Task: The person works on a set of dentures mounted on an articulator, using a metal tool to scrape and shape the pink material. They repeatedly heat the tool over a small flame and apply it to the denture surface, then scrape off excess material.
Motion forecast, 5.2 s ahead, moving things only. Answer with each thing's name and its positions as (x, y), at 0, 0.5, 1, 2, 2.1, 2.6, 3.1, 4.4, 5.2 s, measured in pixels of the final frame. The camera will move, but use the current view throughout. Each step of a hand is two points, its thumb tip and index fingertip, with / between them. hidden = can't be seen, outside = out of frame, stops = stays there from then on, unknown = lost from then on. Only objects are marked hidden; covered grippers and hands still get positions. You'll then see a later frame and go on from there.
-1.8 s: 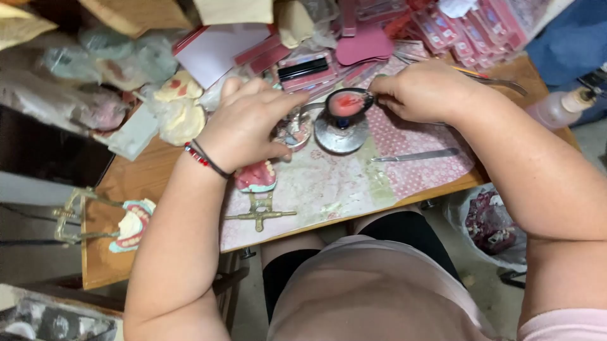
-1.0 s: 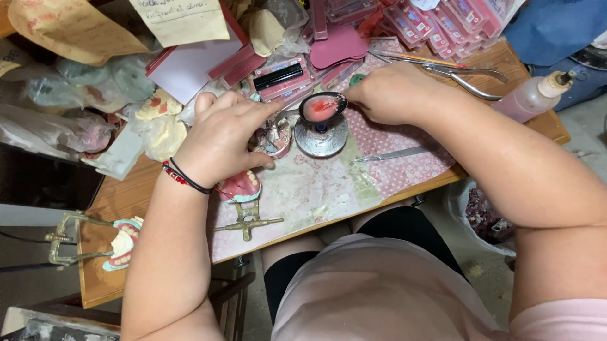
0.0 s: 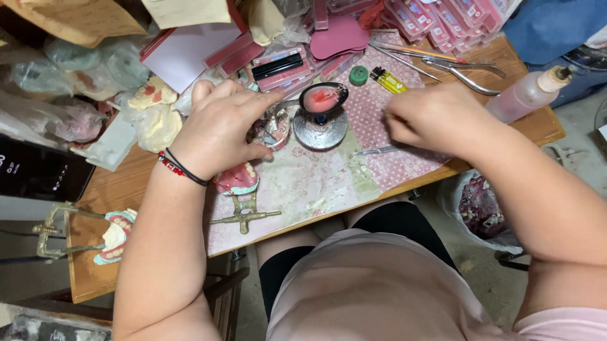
left hand: (271, 161)/(281, 97) (268, 162)/(279, 98) (268, 159)/(281, 97) (270, 158)/(281, 94) (270, 158)/(281, 97) (269, 159)/(279, 96) (269, 158)/(279, 95) (282, 136)/(272, 92) (268, 102)/(259, 86)
right hand: (398, 116)/(406, 126) (476, 159)/(477, 157) (370, 121)/(379, 128) (410, 50)/(412, 65) (389, 20)/(385, 18) (386, 9)/outside (343, 80)/(353, 79) (401, 26)/(380, 17) (395, 53)/(401, 48)

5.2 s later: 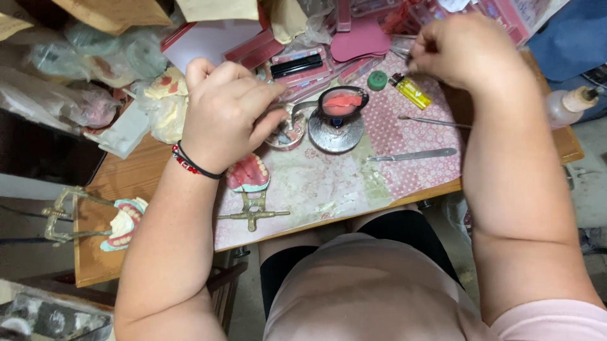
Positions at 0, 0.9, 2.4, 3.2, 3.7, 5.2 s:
thin metal wax carving tool: (436, 122) (436, 122) (436, 122) (436, 122) (436, 122) (269, 204)
left hand: (287, 107)/(280, 91) (251, 200)/(233, 182) (238, 175)/(234, 168) (231, 176)/(236, 166) (239, 173)/(236, 171) (229, 183)/(228, 168)
right hand: (417, 64)/(423, 59) (281, 211)/(274, 196) (253, 217)/(244, 186) (252, 226)/(238, 181) (280, 200)/(271, 178) (242, 206)/(253, 202)

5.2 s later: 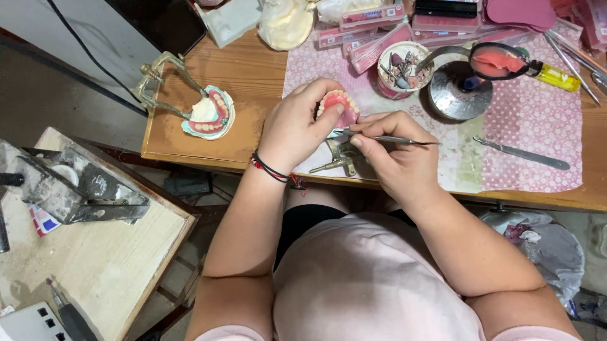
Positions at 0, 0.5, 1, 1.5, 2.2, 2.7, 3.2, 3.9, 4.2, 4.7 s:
upper denture on brass articulator arm: (338, 123) (337, 124) (338, 124) (339, 124) (341, 128) (340, 128) (337, 130) (305, 155) (189, 232) (119, 270)
thin metal wax carving tool: (392, 139) (390, 135) (389, 125) (409, 126) outside (602, 78) (580, 129) stops
flat steel scalpel: (523, 153) (523, 153) (523, 153) (523, 153) (523, 153) (523, 153) (512, 153) (582, 146) stops
left hand: (340, 108)/(343, 93) (336, 108)/(340, 89) (338, 108)/(340, 90) (338, 108)/(341, 91) (338, 108)/(342, 100) (338, 109)/(337, 97) (335, 116)/(319, 107) (300, 139)/(295, 133) (169, 225)/(156, 208) (95, 265)/(72, 259)
right hand: (350, 135)/(363, 135) (352, 132)/(362, 132) (357, 125)/(366, 125) (368, 128)/(382, 126) (573, 31)/(594, 20) outside (517, 160)/(523, 148) (398, 196)/(404, 152) (294, 189)/(330, 122) (225, 210)/(250, 189)

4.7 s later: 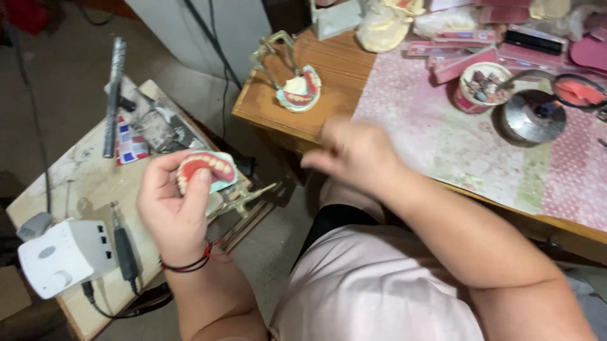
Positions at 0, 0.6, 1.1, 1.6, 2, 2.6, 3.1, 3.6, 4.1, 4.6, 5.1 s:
upper denture on brass articulator arm: (218, 180) (225, 143) (312, 82) (313, 76) (322, 75) stops
lower denture on brass articulator frame: (294, 83) (300, 79) (458, 126) (480, 135) (481, 143) (469, 136) (466, 144) (474, 156) (481, 167) (471, 156) (462, 148)
left hand: (203, 169)/(189, 159) (213, 125)/(208, 122) (308, 64)/(303, 65) (312, 59)/(308, 65) (441, 152)/(412, 101) (459, 168)/(449, 111) (467, 169)/(457, 114) (477, 179)/(480, 123) (464, 177)/(482, 130) (470, 182)/(477, 124) (457, 181)/(458, 124)
right hand: (303, 162)/(330, 149) (300, 115)/(315, 42) (431, 165)/(530, 112) (449, 173)/(559, 128) (453, 184)/(561, 142) (507, 204)/(525, 126) (488, 179)/(514, 146) (489, 184)/(524, 153) (496, 183)/(531, 154) (486, 186)/(524, 152) (482, 181)/(514, 146)

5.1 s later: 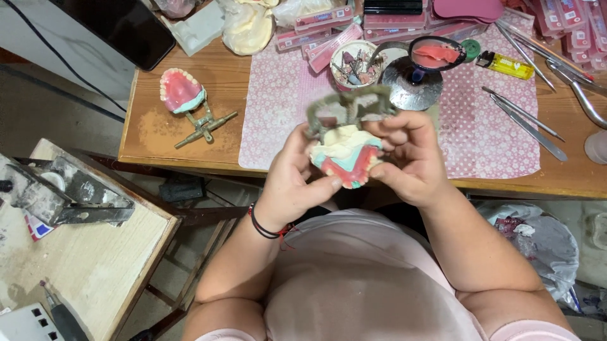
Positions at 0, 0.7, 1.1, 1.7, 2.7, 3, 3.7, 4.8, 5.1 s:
lower denture on brass articulator frame: (346, 140) (151, 159) (258, 109) (329, 28) (325, 46) (333, 54) (343, 60) stops
thin metal wax carving tool: (524, 113) (524, 113) (519, 103) (523, 103) (486, 83) stops
left hand: (340, 181)/(328, 119) (169, 215)/(147, 147) (262, 147)/(244, 91) (336, 71)/(306, 8) (327, 91)/(294, 26) (331, 95)/(296, 26) (345, 101)/(311, 21) (338, 97)/(313, 30) (339, 97)/(310, 31)
right hand: (373, 170)/(392, 126) (262, 225)/(248, 224) (518, 120)/(543, 103) (545, 118)/(533, 107) (482, 78)/(470, 72) (482, 81)/(471, 76) (499, 75)/(479, 75) stops

